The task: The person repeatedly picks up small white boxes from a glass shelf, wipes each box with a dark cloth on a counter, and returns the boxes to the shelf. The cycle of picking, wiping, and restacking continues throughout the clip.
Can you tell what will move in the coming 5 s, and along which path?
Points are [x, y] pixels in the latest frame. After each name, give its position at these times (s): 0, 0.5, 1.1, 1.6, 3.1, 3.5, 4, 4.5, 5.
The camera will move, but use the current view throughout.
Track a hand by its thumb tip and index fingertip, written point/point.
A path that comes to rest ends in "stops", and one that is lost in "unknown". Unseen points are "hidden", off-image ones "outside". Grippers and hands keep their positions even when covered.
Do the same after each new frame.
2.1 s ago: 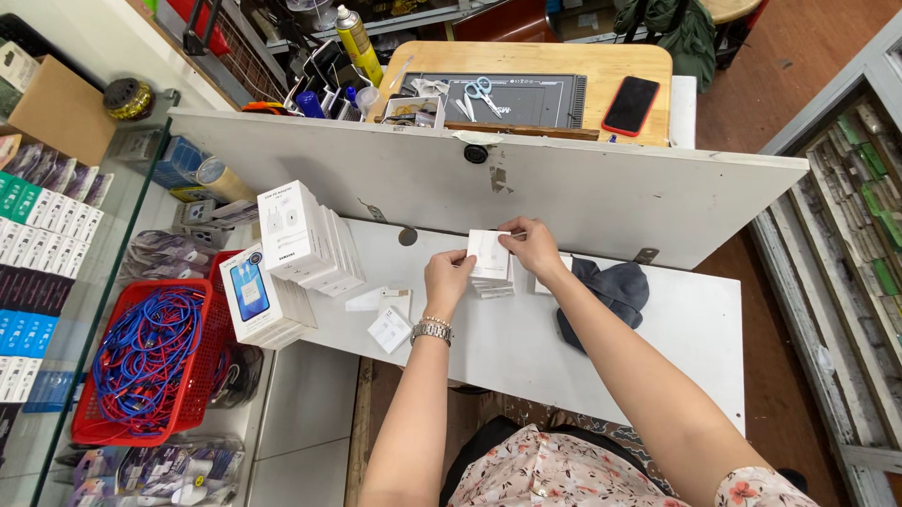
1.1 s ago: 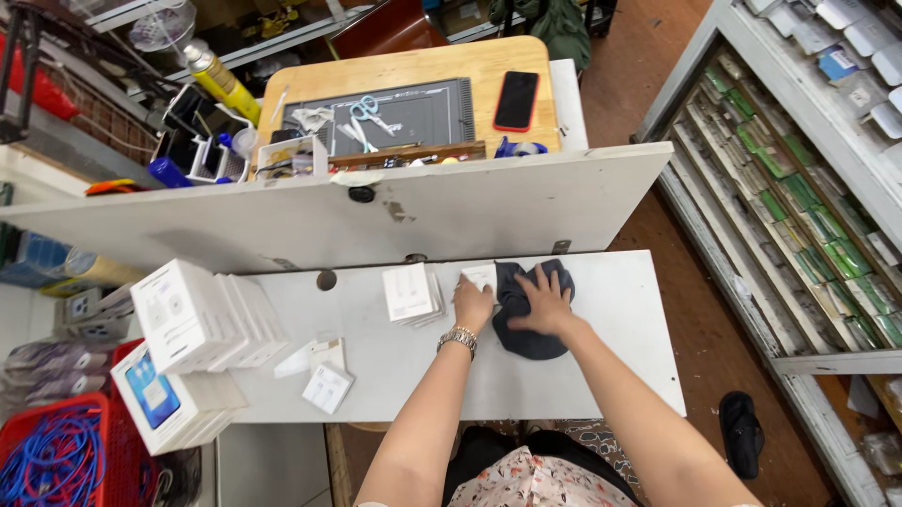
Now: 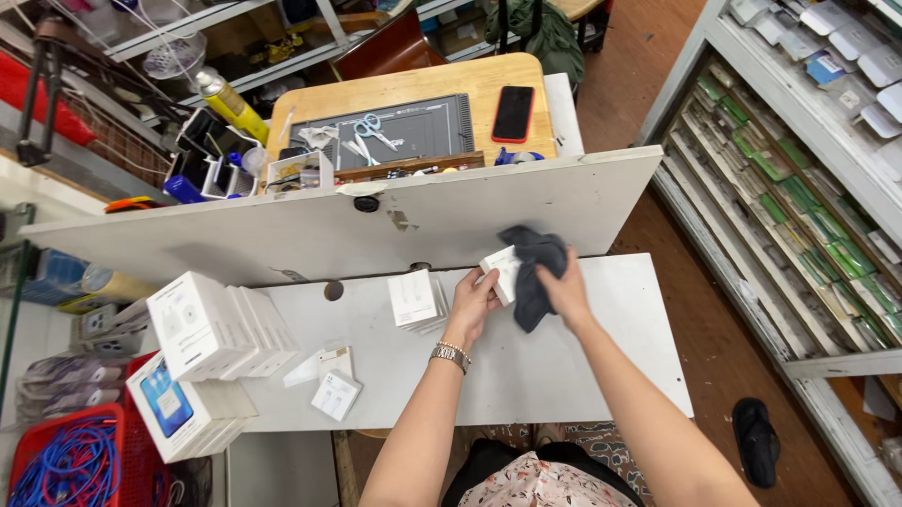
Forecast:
dark grey cloth: [534, 275] [521, 277] [520, 333] stops
white cable box: [500, 273] [487, 282] [403, 273] [407, 296] hidden hidden hidden hidden hidden
stack of white cable boxes: [413, 299] [413, 299] [413, 299] [413, 299] [345, 349] [281, 495] outside outside outside
left hand: [492, 272]/[496, 268] [482, 287]/[481, 270] [378, 286]/[373, 270] [397, 317]/[393, 324] [333, 367]/[347, 351] outside/[281, 498] outside outside outside
right hand: [538, 264]/[552, 246] [521, 266]/[536, 250] [424, 268]/[417, 247] [407, 272]/[405, 267] [357, 351]/[354, 340] [289, 495]/[287, 481] outside outside outside

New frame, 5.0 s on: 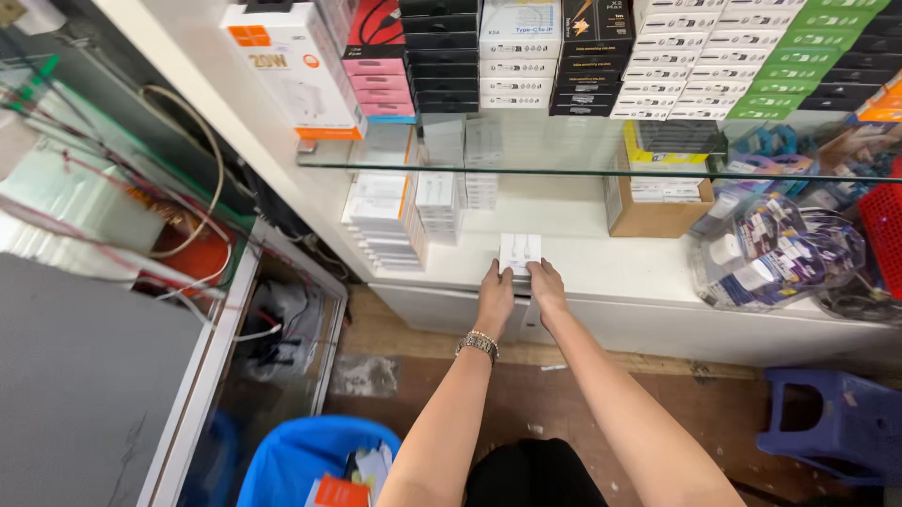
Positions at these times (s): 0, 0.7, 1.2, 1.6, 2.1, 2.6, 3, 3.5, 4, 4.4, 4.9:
stack of white cable boxes: [520, 255] [499, 191] [497, 176] [506, 180] stops
left hand: [508, 269]/[494, 260] [490, 201]/[484, 202] [490, 208]/[489, 198] [492, 217]/[496, 214] [554, 241]/[559, 237] [763, 296]/[773, 293] outside outside outside outside outside
right hand: [531, 262]/[538, 259] [510, 197]/[524, 193] [508, 180]/[522, 174] [514, 204]/[521, 202] [577, 227]/[570, 221] [817, 304]/[795, 286] outside outside outside outside outside

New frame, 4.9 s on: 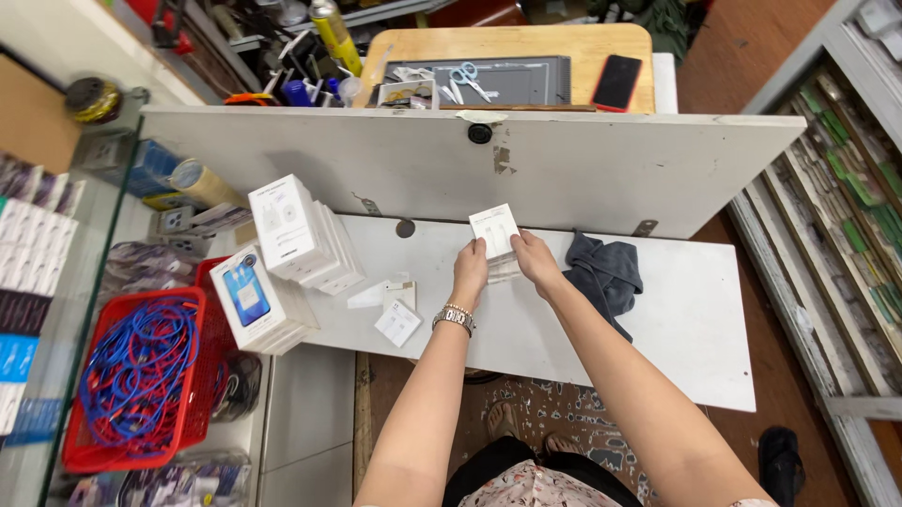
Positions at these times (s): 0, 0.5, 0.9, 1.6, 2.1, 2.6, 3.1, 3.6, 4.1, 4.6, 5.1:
stack of white cable boxes: [495, 232] [440, 295] [390, 407] outside outside outside outside outside outside stops
left hand: [480, 239]/[488, 245] [424, 297]/[436, 296] [376, 403]/[392, 396] outside outside outside outside outside outside outside outside
right hand: [516, 235]/[513, 232] [461, 281]/[457, 272] [407, 368]/[400, 357] outside outside outside outside outside outside outside outside

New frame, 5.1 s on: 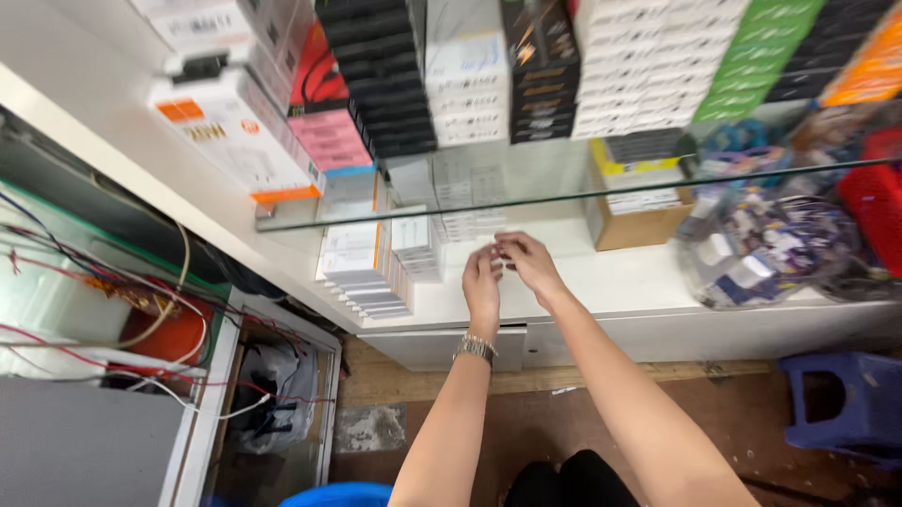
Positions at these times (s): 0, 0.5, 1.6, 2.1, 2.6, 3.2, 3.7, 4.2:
left hand: [483, 250]/[493, 241] [650, 280]/[649, 277] outside outside outside outside outside [826, 374]/[795, 348]
right hand: [507, 240]/[497, 235] [665, 288]/[655, 277] outside outside outside outside outside [890, 387]/[896, 355]

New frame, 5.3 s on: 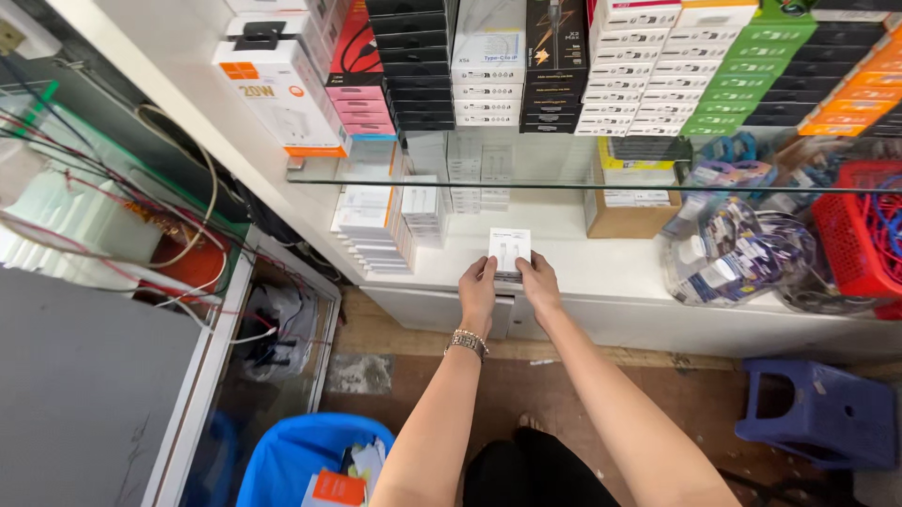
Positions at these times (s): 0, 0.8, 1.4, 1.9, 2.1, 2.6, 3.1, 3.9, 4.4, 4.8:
stack of white cable boxes: [509, 252] [464, 138] [462, 135] [462, 135] [462, 135] hidden hidden hidden hidden hidden
left hand: [492, 258]/[487, 259] [452, 156]/[457, 163] [460, 164]/[471, 162] [482, 213]/[492, 212] [508, 228]/[518, 222] [659, 258]/[670, 253] outside outside outside outside
right hand: [521, 259]/[525, 252] [482, 138]/[498, 131] [481, 153]/[473, 147] [503, 213]/[494, 210] [530, 227]/[521, 222] [687, 263]/[674, 254] outside outside outside outside

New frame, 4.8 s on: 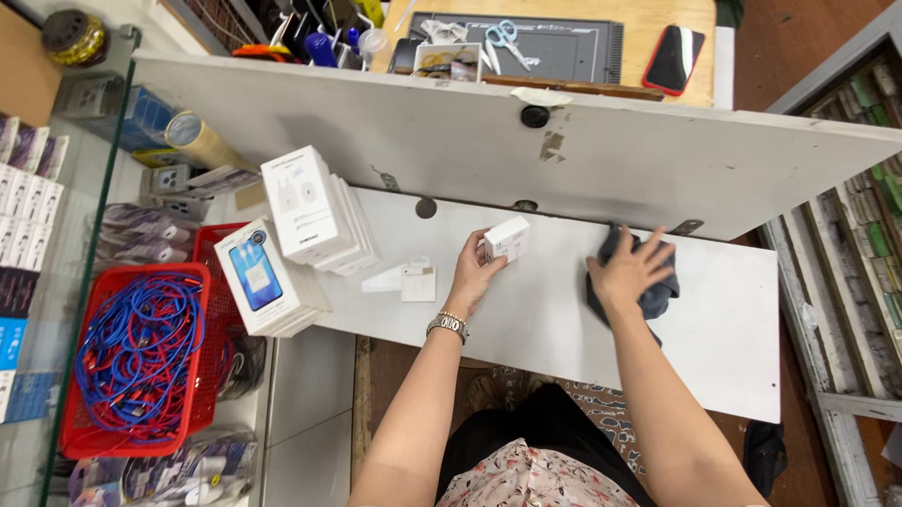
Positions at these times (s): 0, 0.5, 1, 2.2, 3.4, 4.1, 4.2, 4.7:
dark grey cloth: [634, 279] [494, 235] [460, 244] [516, 235] [429, 223] [498, 210] [525, 224] [535, 231]
small white box with grey picture: [506, 239] hidden hidden [488, 286] stops
small white box with hang tab: [419, 283] [419, 283] hidden [424, 276] [407, 278] [438, 254] [456, 267] [484, 281]
left hand: [505, 259]/[495, 234] [490, 253]/[486, 239] [432, 249]/[444, 240] [448, 287]/[402, 277] [415, 274]/[402, 257] [430, 264]/[428, 255] [447, 270]/[440, 264] [472, 285]/[452, 287]
right hand: [589, 264]/[622, 233] [491, 233]/[507, 200] [455, 232]/[464, 200] [510, 214]/[517, 204] [433, 223]/[427, 209] [499, 200]/[510, 180] [515, 222]/[529, 177] [505, 275]/[506, 263]

